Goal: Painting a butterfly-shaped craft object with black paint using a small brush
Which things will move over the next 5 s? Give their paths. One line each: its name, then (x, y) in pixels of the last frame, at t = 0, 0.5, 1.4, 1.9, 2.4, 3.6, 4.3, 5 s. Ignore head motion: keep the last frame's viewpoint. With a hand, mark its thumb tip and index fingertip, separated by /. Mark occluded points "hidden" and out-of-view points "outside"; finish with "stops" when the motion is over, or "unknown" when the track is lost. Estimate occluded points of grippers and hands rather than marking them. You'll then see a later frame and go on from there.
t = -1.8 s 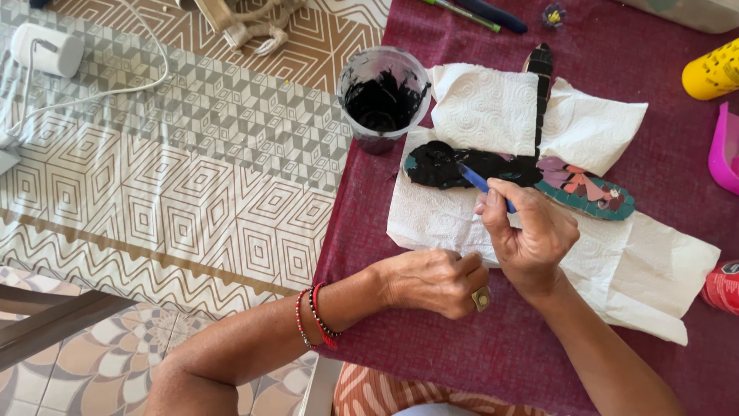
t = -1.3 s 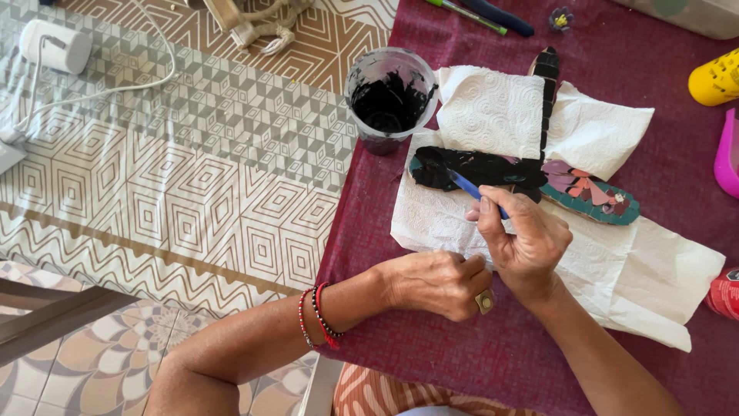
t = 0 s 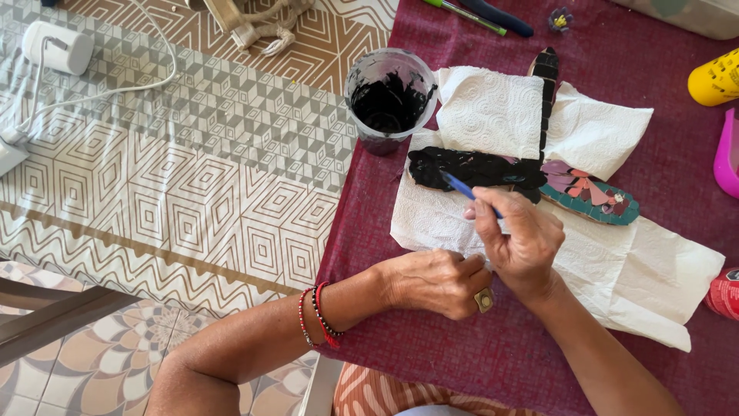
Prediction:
blue-handled spoon: (455, 184) (479, 180) (461, 197) (463, 188) (463, 180) (483, 174) (483, 191) (578, 192)
left hand: (460, 286)/(457, 292) (462, 285)/(456, 291) (486, 307)/(471, 308) (485, 308)/(467, 312) (483, 304)/(466, 311) (487, 306)/(471, 309) (487, 301)/(472, 306) (505, 305)/(471, 309)
right hand: (479, 199)/(473, 192) (505, 199)/(500, 191) (486, 216)/(484, 209) (492, 200)/(487, 193) (496, 190)/(489, 184) (518, 182)/(505, 176) (516, 193)/(510, 191) (621, 205)/(613, 199)

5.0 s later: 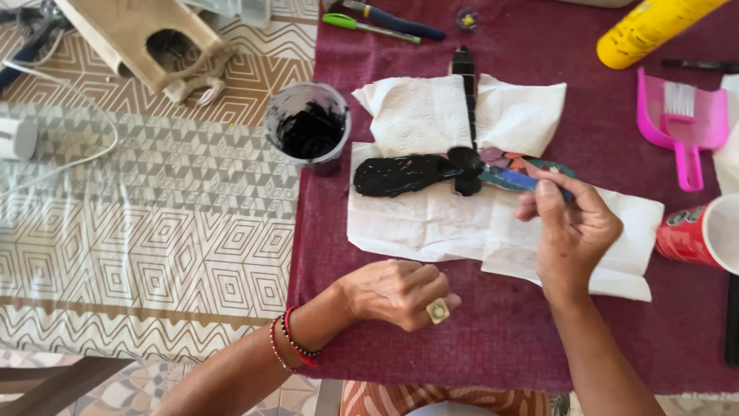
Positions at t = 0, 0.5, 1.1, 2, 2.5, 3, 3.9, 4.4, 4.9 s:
blue-handled spoon: (508, 176) (471, 183) (458, 197) (496, 187) (510, 182) (494, 184) (502, 181) (522, 183) (498, 192)
left hand: (460, 294)/(431, 304) (497, 297)/(512, 293) (474, 308)/(492, 262) stops
right hand: (546, 181)/(539, 176) (494, 182)/(489, 176) (468, 207)/(471, 197) (517, 196)/(518, 189) (533, 187)/(532, 183) (524, 188)/(520, 184) (527, 185)/(525, 181) (549, 184)/(548, 183) (513, 200)/(514, 193)

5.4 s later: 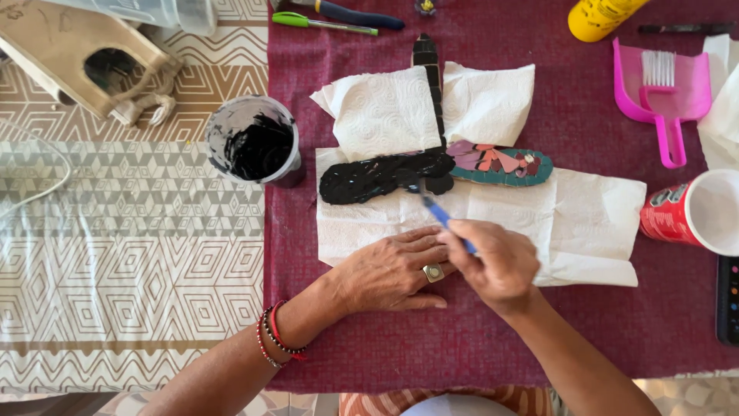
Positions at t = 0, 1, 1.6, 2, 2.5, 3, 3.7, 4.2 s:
blue-handled spoon: (435, 209) (487, 180) (495, 172) (499, 176) (490, 172) (491, 172) (497, 184) (490, 183)
left hand: (452, 310)/(452, 266) (452, 306)/(467, 258) stops
right hand: (446, 234)/(450, 227) (505, 192)/(506, 184) (519, 175)/(519, 170) (522, 179)/(524, 174) (513, 176)/(515, 171) (514, 176)/(515, 171) (524, 185)/(523, 182) (522, 185)/(514, 180)

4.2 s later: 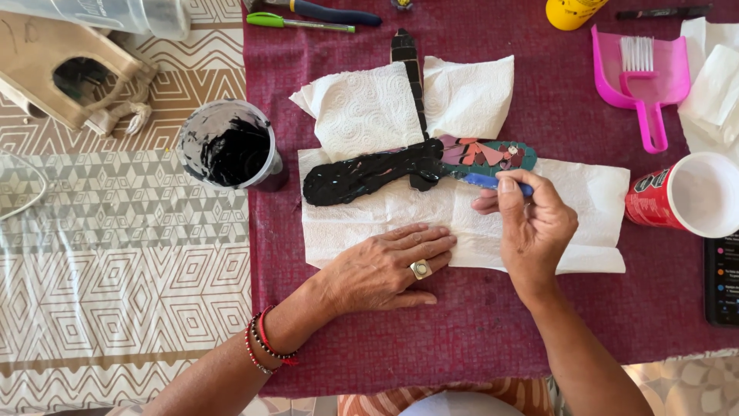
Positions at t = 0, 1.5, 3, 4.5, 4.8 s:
blue-handled spoon: (476, 179) (505, 172) (505, 169) (495, 172) (494, 173)
right hand: (507, 180)/(499, 174) (543, 168)/(534, 165) (540, 169)/(532, 164) (519, 179)/(516, 170) (524, 176)/(515, 168)

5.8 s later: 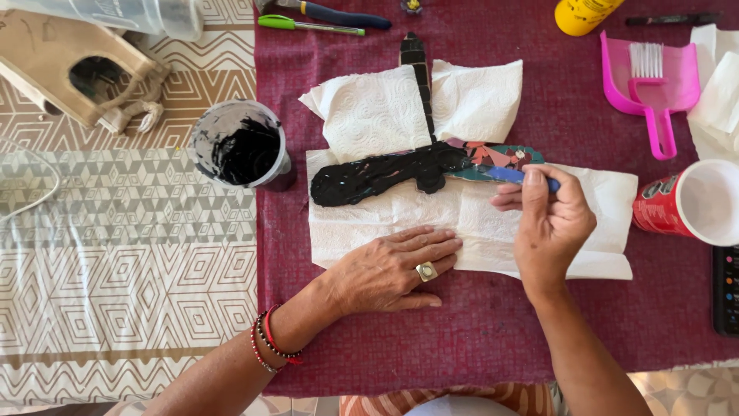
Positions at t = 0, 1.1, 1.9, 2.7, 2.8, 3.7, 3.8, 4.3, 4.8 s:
blue-handled spoon: (500, 173) (466, 177) (517, 172) (512, 176) (504, 178) (541, 176) (539, 172) (519, 170) (509, 179)
right hand: (532, 174)/(524, 166) (496, 178)/(487, 172) (552, 171)/(541, 166) (543, 173)/(533, 170) (534, 176)/(523, 175) (579, 167)/(566, 171) (576, 167)/(565, 166) (545, 178)/(535, 170) (538, 188)/(527, 180)

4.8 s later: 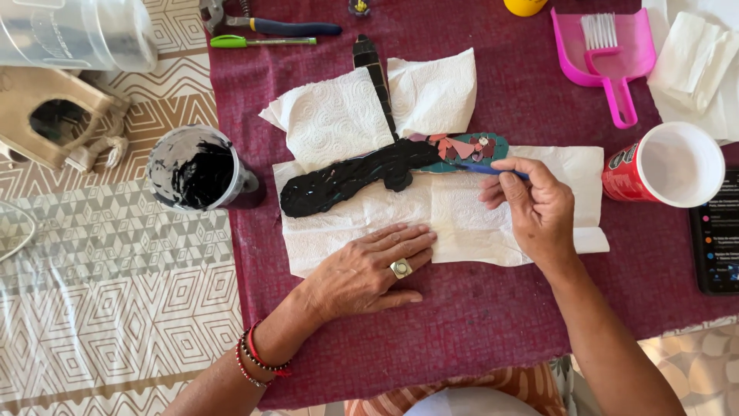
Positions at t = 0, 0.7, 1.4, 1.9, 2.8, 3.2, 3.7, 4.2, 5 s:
blue-handled spoon: (473, 168) (486, 161) (483, 165) (479, 145) (291, 218) (306, 205) (346, 173) (421, 153) (493, 158)
clear plastic cup of black paint: (197, 169) (197, 169) (197, 169) (197, 169) (269, 215) (270, 197) (260, 184) (266, 177) (202, 183)
left hand: (428, 300)/(437, 252) (427, 299)/(436, 253) (428, 300)/(435, 253) (342, 230)/(214, 222) (253, 210)/(227, 183) (269, 202)/(212, 176) (274, 205)/(202, 178) (300, 200)/(226, 168) (254, 202)/(100, 258)
right hand: (502, 173)/(492, 167) (519, 167)/(507, 161) (515, 171)/(504, 165) (532, 160)/(530, 145) (271, 224)/(275, 223) (339, 194)/(328, 190) (396, 157)/(390, 155) (473, 141)/(467, 138) (536, 165)/(528, 157)

